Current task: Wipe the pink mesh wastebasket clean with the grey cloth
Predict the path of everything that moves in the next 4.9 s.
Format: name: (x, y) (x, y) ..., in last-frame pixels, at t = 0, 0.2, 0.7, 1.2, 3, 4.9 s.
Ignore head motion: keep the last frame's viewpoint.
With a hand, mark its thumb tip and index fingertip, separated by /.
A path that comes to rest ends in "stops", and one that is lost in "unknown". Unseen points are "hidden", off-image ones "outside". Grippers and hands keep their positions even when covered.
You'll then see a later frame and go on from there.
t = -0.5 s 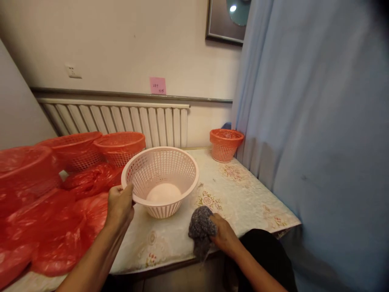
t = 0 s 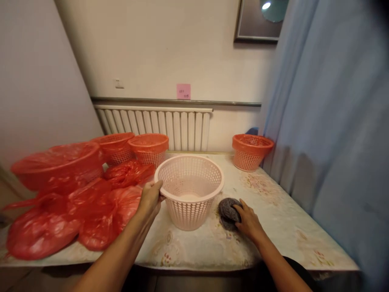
pink mesh wastebasket: (189, 191) (188, 192) (186, 190) (186, 188) (186, 205) (186, 205)
empty red plastic bag: (126, 173) (126, 173) (126, 173) (126, 173) (120, 160) (128, 208)
left hand: (166, 181)/(164, 184) (163, 181)/(162, 187) (161, 189)/(162, 183) (180, 200)/(182, 204) (112, 142)/(111, 142) (90, 175)/(93, 144)
right hand: (241, 222)/(234, 206) (235, 223)/(232, 211) (230, 218)/(225, 212) (226, 222)/(220, 216) unknown

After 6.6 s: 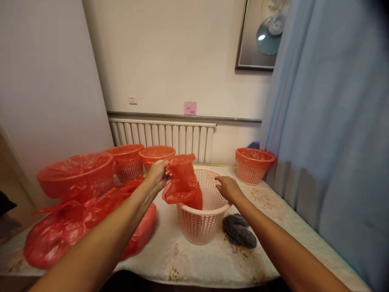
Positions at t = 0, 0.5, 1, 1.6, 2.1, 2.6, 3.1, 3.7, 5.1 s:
empty red plastic bag: (184, 183) (194, 182) (200, 185) (202, 184) (202, 186) (201, 187) (201, 199) (201, 187) hidden
left hand: (173, 162)/(168, 164) (184, 163)/(186, 163) (159, 171)/(158, 171) (173, 176)/(173, 173) (178, 175)/(177, 175) (188, 175)/(188, 175) unknown
right hand: (217, 186)/(213, 180) (204, 176)/(204, 175) unknown

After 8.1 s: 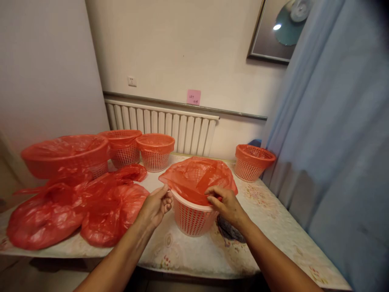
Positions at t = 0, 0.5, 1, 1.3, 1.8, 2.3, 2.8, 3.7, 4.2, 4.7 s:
left hand: (167, 185)/(168, 189) (168, 185)/(168, 188) (167, 188)/(169, 184) (180, 198)/(179, 193) (181, 204)/(183, 199) (182, 207)/(185, 202) (184, 207)/(184, 203) (175, 198)/(176, 196) (174, 192)/(174, 188) (173, 175)/(172, 168)
right hand: (210, 198)/(205, 198) (211, 196)/(206, 195) (208, 195)/(203, 195) (206, 197)/(202, 198) (223, 208)/(221, 205) (206, 215)/(203, 208) (216, 209)/(219, 211) unknown

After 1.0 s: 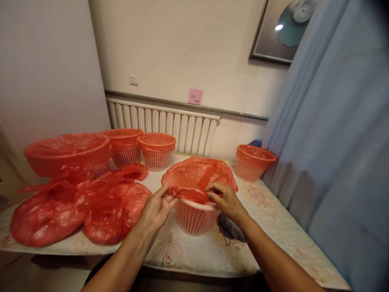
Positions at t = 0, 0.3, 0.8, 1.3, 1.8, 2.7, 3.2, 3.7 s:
left hand: (170, 186)/(172, 183) (183, 197)/(181, 192) (183, 203)/(186, 198) (185, 206)/(188, 201) (186, 206)/(186, 202) (176, 197)/(178, 195) (176, 190)/(176, 187) (175, 174)/(174, 167)
right hand: (210, 194)/(206, 194) (208, 196)/(204, 197) (225, 207)/(223, 205) (209, 214)/(206, 207) (218, 209)/(222, 210) unknown

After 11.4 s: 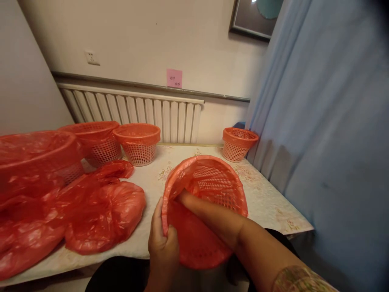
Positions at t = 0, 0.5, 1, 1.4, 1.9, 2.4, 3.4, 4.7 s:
pink mesh wastebasket: (205, 211) (192, 195) (195, 193) (192, 201) (187, 204) (190, 201) stops
empty red plastic bag: (204, 208) (191, 195) (196, 183) (193, 194) (188, 194) (191, 193) (190, 192) (187, 193)
left hand: (173, 224)/(161, 199) (166, 208)/(150, 184) (175, 204)/(167, 192) (153, 216)/(160, 219) (142, 210)/(151, 212) (152, 203)/(155, 201) (154, 208)/(152, 206) (176, 237)/(174, 224)

